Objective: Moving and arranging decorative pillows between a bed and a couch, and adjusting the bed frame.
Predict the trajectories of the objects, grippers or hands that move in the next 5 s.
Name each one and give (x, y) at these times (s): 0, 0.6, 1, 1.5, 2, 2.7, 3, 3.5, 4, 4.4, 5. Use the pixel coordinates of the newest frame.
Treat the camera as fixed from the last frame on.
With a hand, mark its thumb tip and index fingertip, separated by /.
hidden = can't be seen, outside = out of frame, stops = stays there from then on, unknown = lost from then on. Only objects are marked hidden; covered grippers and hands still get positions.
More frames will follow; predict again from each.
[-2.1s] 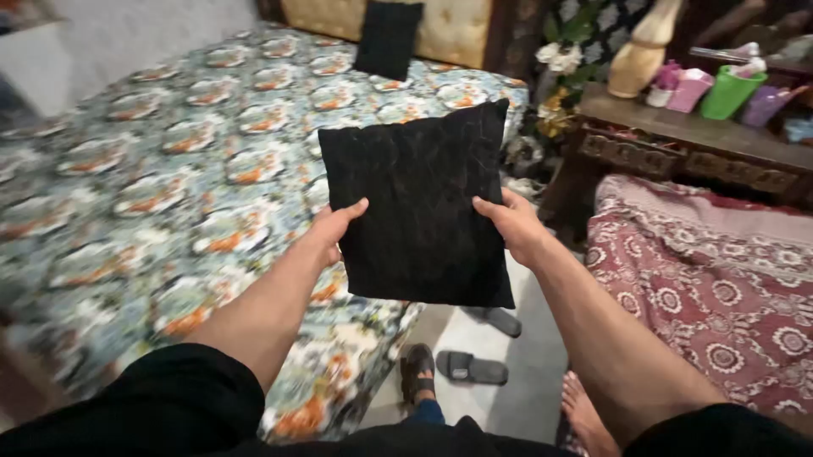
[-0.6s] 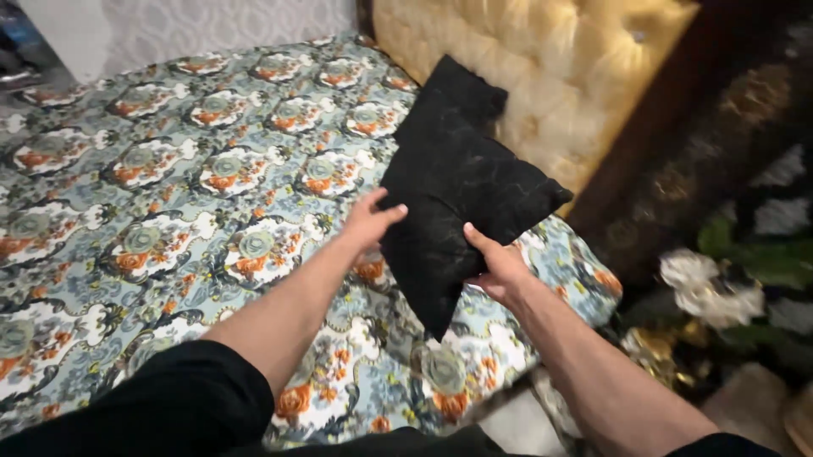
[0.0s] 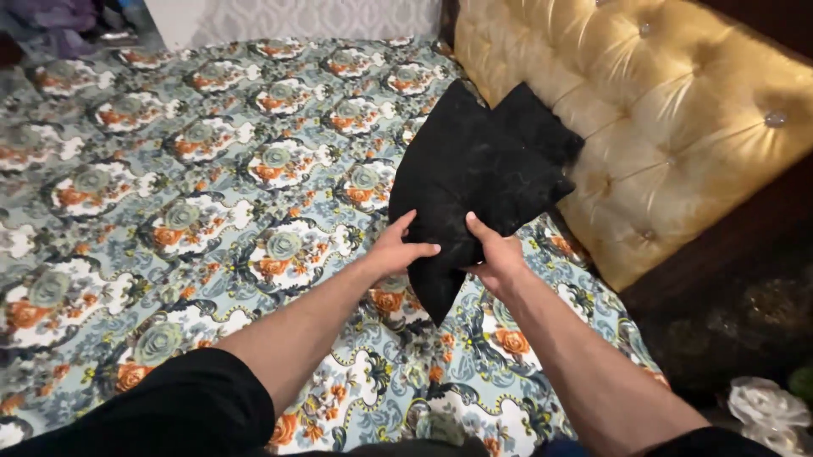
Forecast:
square black pillow: (465, 190) (453, 139) (450, 117) (458, 96) (459, 63) (433, 31) (437, 30) (439, 17) (434, 15) outside (427, 23)
left hand: (437, 249)/(413, 210) (460, 176)/(430, 148) (471, 142)/(445, 110) (464, 124)/(431, 87) (421, 88)/(402, 50) (414, 56)/(384, 39) (439, 43)/(420, 43) (446, 33)/(420, 28) (427, 19)/(413, 16) outside outside
right hand: (471, 216)/(474, 211) (482, 140)/(479, 142) (491, 97)/(489, 102) (472, 79)/(471, 86) (430, 43)/(434, 46) (421, 12)/(425, 15) (445, 7)/(444, 12) outside outside outside outside

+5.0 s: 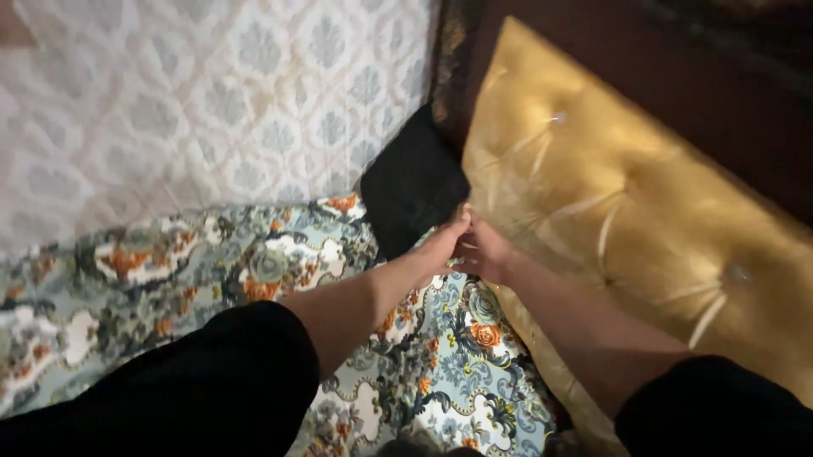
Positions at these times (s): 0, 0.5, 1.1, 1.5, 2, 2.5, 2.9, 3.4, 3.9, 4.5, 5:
left hand: (467, 217)/(469, 222) (539, 294)/(526, 282) (521, 450)/(483, 389) outside outside outside outside outside unknown
right hand: (470, 208)/(449, 227) (528, 299)/(503, 290) (486, 411)/(470, 377) outside outside outside outside outside unknown

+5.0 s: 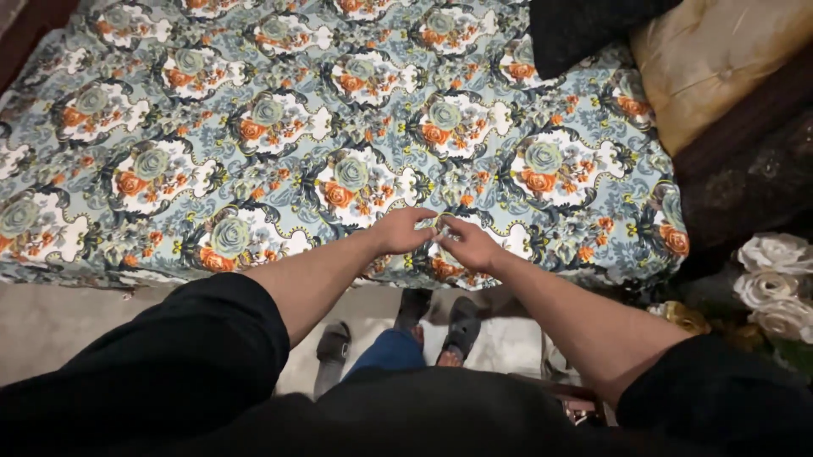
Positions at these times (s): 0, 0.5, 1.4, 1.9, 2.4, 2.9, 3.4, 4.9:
left hand: (433, 233)/(435, 214) (464, 194)/(470, 181) (650, 187)/(634, 176) (618, 191)/(610, 187) (624, 214)/(621, 213) (635, 196)/(621, 195) (542, 111)/(541, 125) (91, 165)/(96, 168)
right hand: (437, 239)/(442, 218) (469, 196)/(474, 181) (662, 214)/(668, 214) (651, 222)/(660, 227) (683, 236)/(685, 248) (656, 230)/(665, 240) (549, 117)/(524, 136) (61, 142)/(100, 149)

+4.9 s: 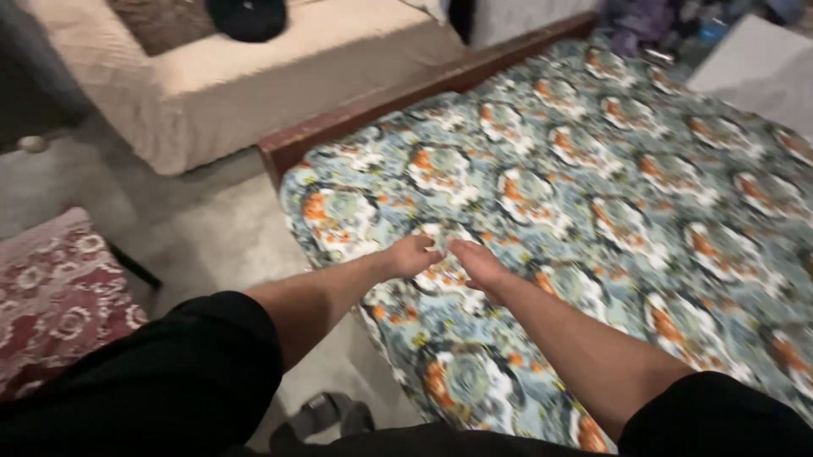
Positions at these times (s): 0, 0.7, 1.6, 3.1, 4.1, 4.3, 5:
round black cushion with silver button: (248, 13) (248, 13) (248, 13) outside outside outside outside
left hand: (443, 253)/(433, 245) (266, 139)/(262, 140) (205, 15)/(222, 38) outside outside outside outside
right hand: (454, 236)/(455, 242) (279, 133)/(285, 140) (211, 13)/(224, 35) outside outside outside outside

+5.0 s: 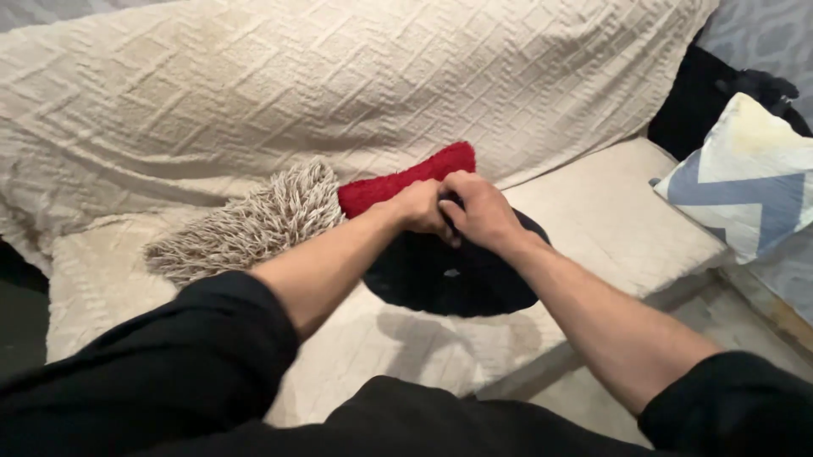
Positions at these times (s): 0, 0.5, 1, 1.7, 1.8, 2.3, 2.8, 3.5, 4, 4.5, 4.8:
round black cushion with silver button: (455, 264) (477, 230) (478, 244) (496, 241) (485, 244) (486, 207) (504, 192) (512, 244) (527, 260) (513, 254) (511, 252)
left hand: (452, 245)/(456, 210) (453, 201)/(453, 190) (445, 218)/(448, 200) (478, 193)/(480, 182) (466, 197)/(468, 187) (443, 159)/(454, 166) (456, 146)/(472, 156) (467, 158)/(454, 141) (434, 204)/(429, 208) (419, 192)/(415, 206) (465, 194)/(468, 201)
right hand: (440, 206)/(439, 190) (512, 165)/(539, 137) (530, 215)/(547, 209) (525, 200)/(538, 166) (558, 189)/(584, 169) (527, 204)/(546, 194) (517, 194)/(531, 185) (519, 231)/(533, 214) (522, 236)/(525, 221) (528, 219)/(524, 214) (520, 228)/(514, 218)

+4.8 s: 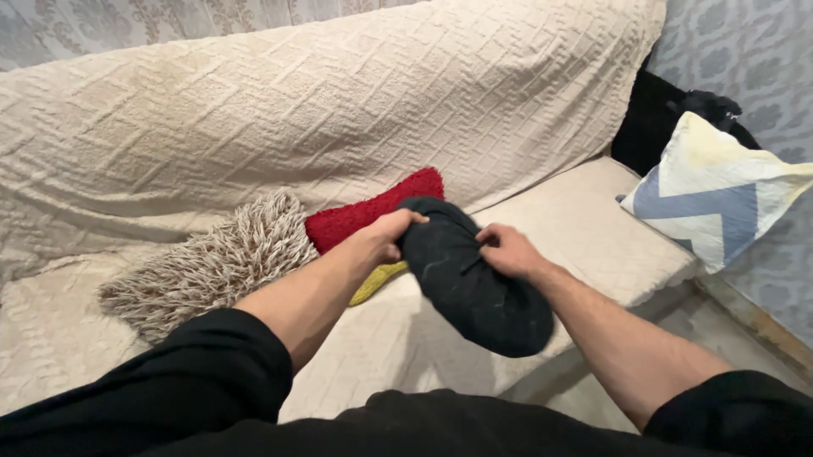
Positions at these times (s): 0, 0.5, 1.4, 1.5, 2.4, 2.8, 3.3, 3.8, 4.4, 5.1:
round black cushion with silver button: (474, 277) (461, 255) outside outside hidden hidden hidden hidden hidden hidden
left hand: (429, 221)/(434, 227) (394, 190)/(399, 212) (602, 448)/outside outside unknown
right hand: (485, 251)/(479, 242) (495, 242)/(485, 243) outside outside unknown

